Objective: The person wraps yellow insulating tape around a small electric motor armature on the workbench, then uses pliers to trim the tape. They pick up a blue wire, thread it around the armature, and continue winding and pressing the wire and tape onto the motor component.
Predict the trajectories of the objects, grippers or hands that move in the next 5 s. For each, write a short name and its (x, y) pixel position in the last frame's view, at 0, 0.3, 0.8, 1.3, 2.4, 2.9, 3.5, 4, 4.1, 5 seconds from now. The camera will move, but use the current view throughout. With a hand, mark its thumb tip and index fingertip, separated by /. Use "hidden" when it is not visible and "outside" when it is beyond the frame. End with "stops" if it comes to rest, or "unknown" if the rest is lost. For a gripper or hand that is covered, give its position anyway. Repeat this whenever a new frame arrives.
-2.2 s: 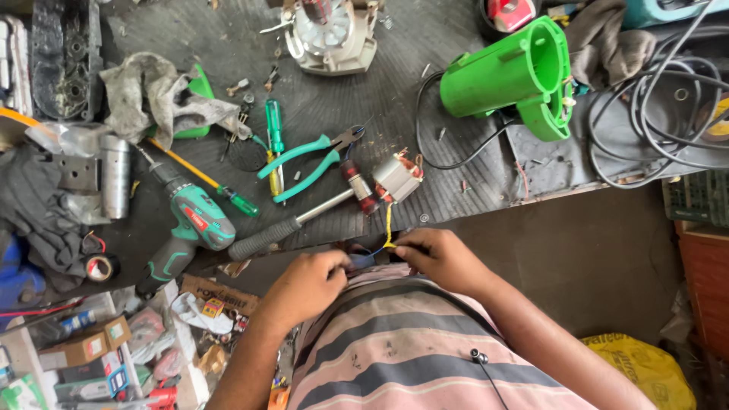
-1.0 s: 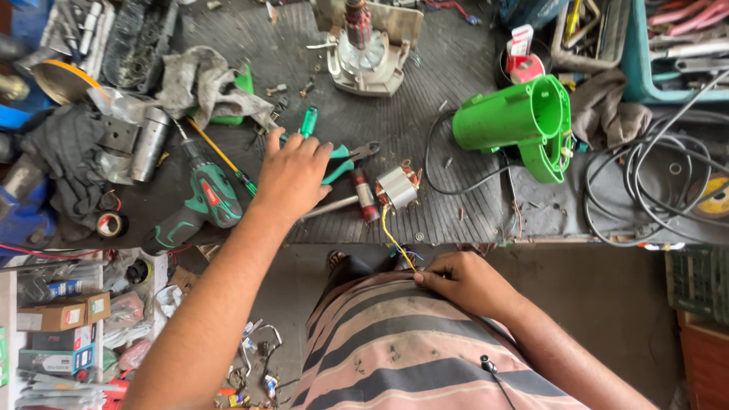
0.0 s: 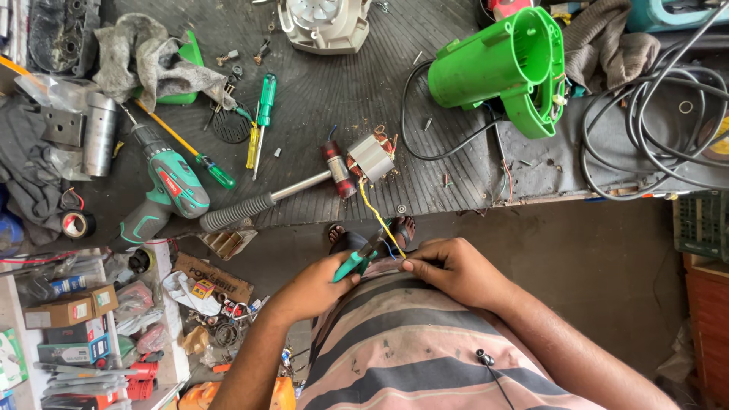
teal-handled cutting pliers: (359, 259) (358, 252) (356, 253) (248, 186) (243, 163) stops
long yellow wire: hidden hidden (398, 250) (513, 155) (446, 122) stops
short lead wrapped in yellow tape: (374, 210) (373, 208) (361, 201) (361, 201) (353, 201) (351, 203) (357, 200) (365, 197) (366, 201) (355, 201)
left hand: (361, 279)/(364, 262) (363, 271)/(364, 256) (368, 268)/(351, 253) (251, 212)/(235, 180) (350, 223)/(345, 220) (344, 218)/(341, 219) (339, 221)/(341, 214) (341, 214)/(341, 215) (342, 214)/(342, 215) (341, 223)/(338, 220)
right hand: (406, 268)/(414, 270) (409, 269)/(410, 267) (410, 274)/(409, 271) (505, 184)/(510, 167) (339, 238)/(359, 219) (353, 223)/(358, 225) (340, 219)/(357, 218) (359, 214)/(360, 208) (363, 213)/(365, 199) (342, 226)/(357, 226)

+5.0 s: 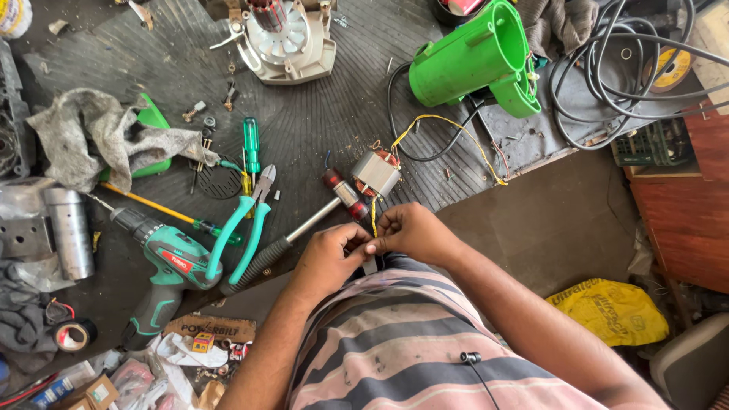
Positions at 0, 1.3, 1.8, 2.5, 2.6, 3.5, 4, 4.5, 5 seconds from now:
left hand: (373, 247)/(368, 245) (370, 239)/(366, 239) (343, 289)/(332, 294) (390, 255)/(369, 238) (384, 257)/(366, 239) (365, 254)/(368, 239) (357, 266)/(354, 237) (377, 250)/(366, 225) (380, 238)/(376, 229)
right hand: (371, 248)/(384, 244) (385, 228)/(382, 232) (387, 235)/(381, 238) (391, 250)/(382, 236) (388, 250)/(395, 242) (438, 122)/(436, 136) (453, 212)/(438, 202) (480, 244)/(468, 225) (490, 218)/(490, 209)

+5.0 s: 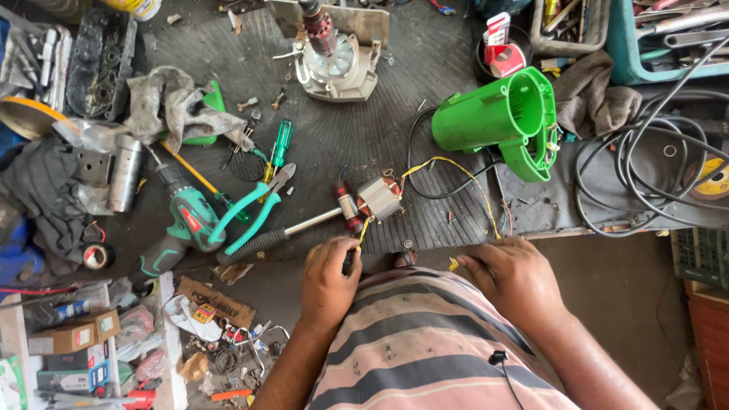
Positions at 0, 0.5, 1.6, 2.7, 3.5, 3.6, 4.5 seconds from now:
short lead wrapped in yellow tape: (363, 233) (365, 235) (365, 252) (372, 240) (371, 244) stops
left hand: (358, 252)/(355, 241) (358, 257)/(357, 255) (359, 271)/(349, 255) (343, 258)/(349, 254) (343, 267)/(336, 259) (342, 264)/(338, 253) (360, 266)/(356, 256)
right hand: (467, 266)/(472, 258) (368, 251)/(369, 256) (373, 267)/(371, 267) (372, 244)/(372, 249) (375, 251)/(374, 256) (378, 255)/(369, 253) (380, 276)/(378, 262)

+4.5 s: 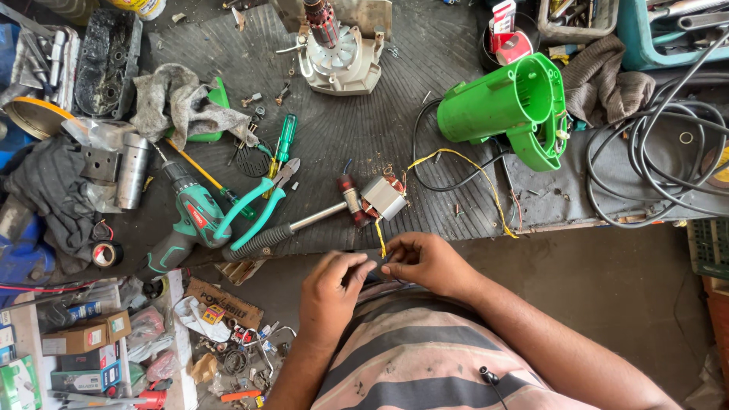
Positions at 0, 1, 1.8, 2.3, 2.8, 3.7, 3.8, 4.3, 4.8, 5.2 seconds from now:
left hand: (365, 259)/(362, 248) (378, 250)/(373, 245) (371, 243)/(369, 240) (371, 243)/(366, 241) (371, 248)/(362, 249) (358, 252)/(350, 250) (358, 250)/(349, 249) (361, 248)/(350, 250) (358, 251)/(347, 252) (348, 266)/(344, 267)
right hand: (387, 270)/(384, 256) (383, 266)/(389, 251) (375, 256)/(385, 249) (374, 246)/(381, 245) (381, 243)/(380, 245) (369, 253)/(380, 248) (370, 250)/(380, 249) (375, 239)/(383, 240) (377, 236)/(381, 237) (376, 235)/(382, 243)

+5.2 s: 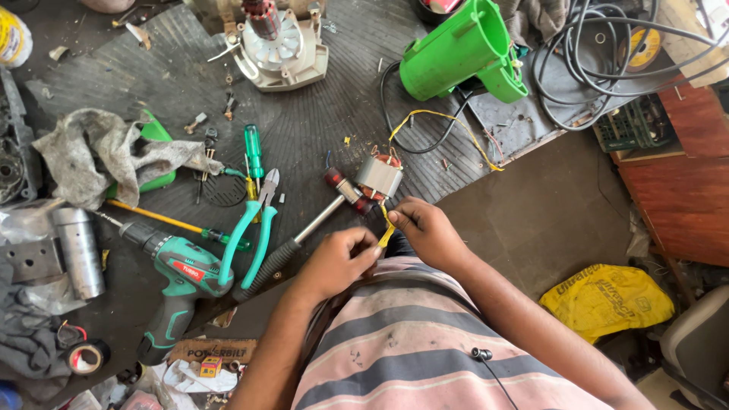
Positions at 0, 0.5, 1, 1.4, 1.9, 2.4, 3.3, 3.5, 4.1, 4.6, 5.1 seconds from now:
short lead wrapped in yellow tape: (387, 230) (388, 222) (391, 216) (387, 214) (378, 212) (381, 211) (373, 210) (376, 217) (370, 208) (381, 208) (382, 211)
left hand: (377, 254)/(372, 257) (403, 249)/(379, 223) (402, 230)/(387, 233) (392, 229)/(384, 235) (366, 223)/(348, 229) (370, 250)/(367, 232) (378, 215)/(370, 208) (371, 217)/(368, 215) (315, 206)/(315, 197) (379, 223)/(365, 201) (384, 210)/(377, 210)
right hand: (390, 215)/(396, 220) (407, 234)/(392, 226) (397, 247)/(408, 230) (402, 230)/(398, 221) (401, 218)/(399, 215) (413, 227)/(405, 227) (399, 238)/(384, 229) (385, 232)/(394, 226) (399, 219)/(406, 224) (399, 233)/(387, 236) (397, 232)/(394, 238)

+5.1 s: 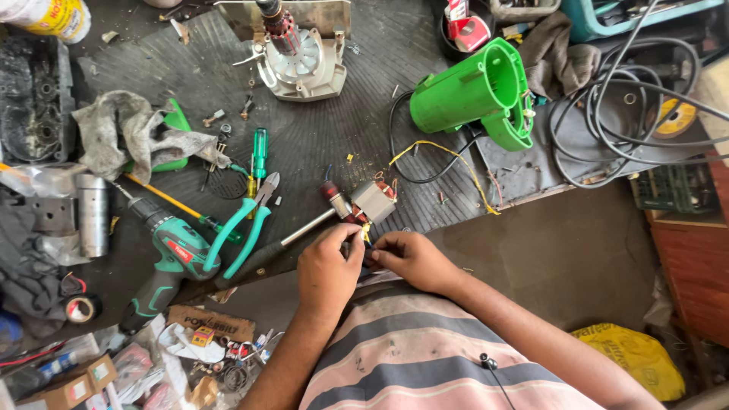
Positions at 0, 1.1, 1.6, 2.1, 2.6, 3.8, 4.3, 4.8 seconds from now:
small silver motor stator with copper windings: (374, 202) (383, 200) (382, 200) (382, 200) (382, 200) (387, 204) stops
short lead wrapped in yellow tape: (366, 232) (400, 225) (396, 230) (392, 234) (400, 232) (400, 230) (402, 251) (387, 241)
left hand: (363, 234)/(357, 232) (391, 243)/(390, 221) (391, 242)/(391, 244) (389, 248)/(377, 240) (401, 251)/(396, 250) (399, 245)/(386, 246) (405, 252)/(387, 238) (385, 247)/(396, 256)
right hand: (376, 256)/(373, 261) (406, 238)/(409, 214) (409, 245)/(403, 252) (397, 246)/(388, 231) (411, 245)/(412, 233) (426, 229)/(438, 226) (441, 291)/(420, 275) (422, 254)/(408, 233)

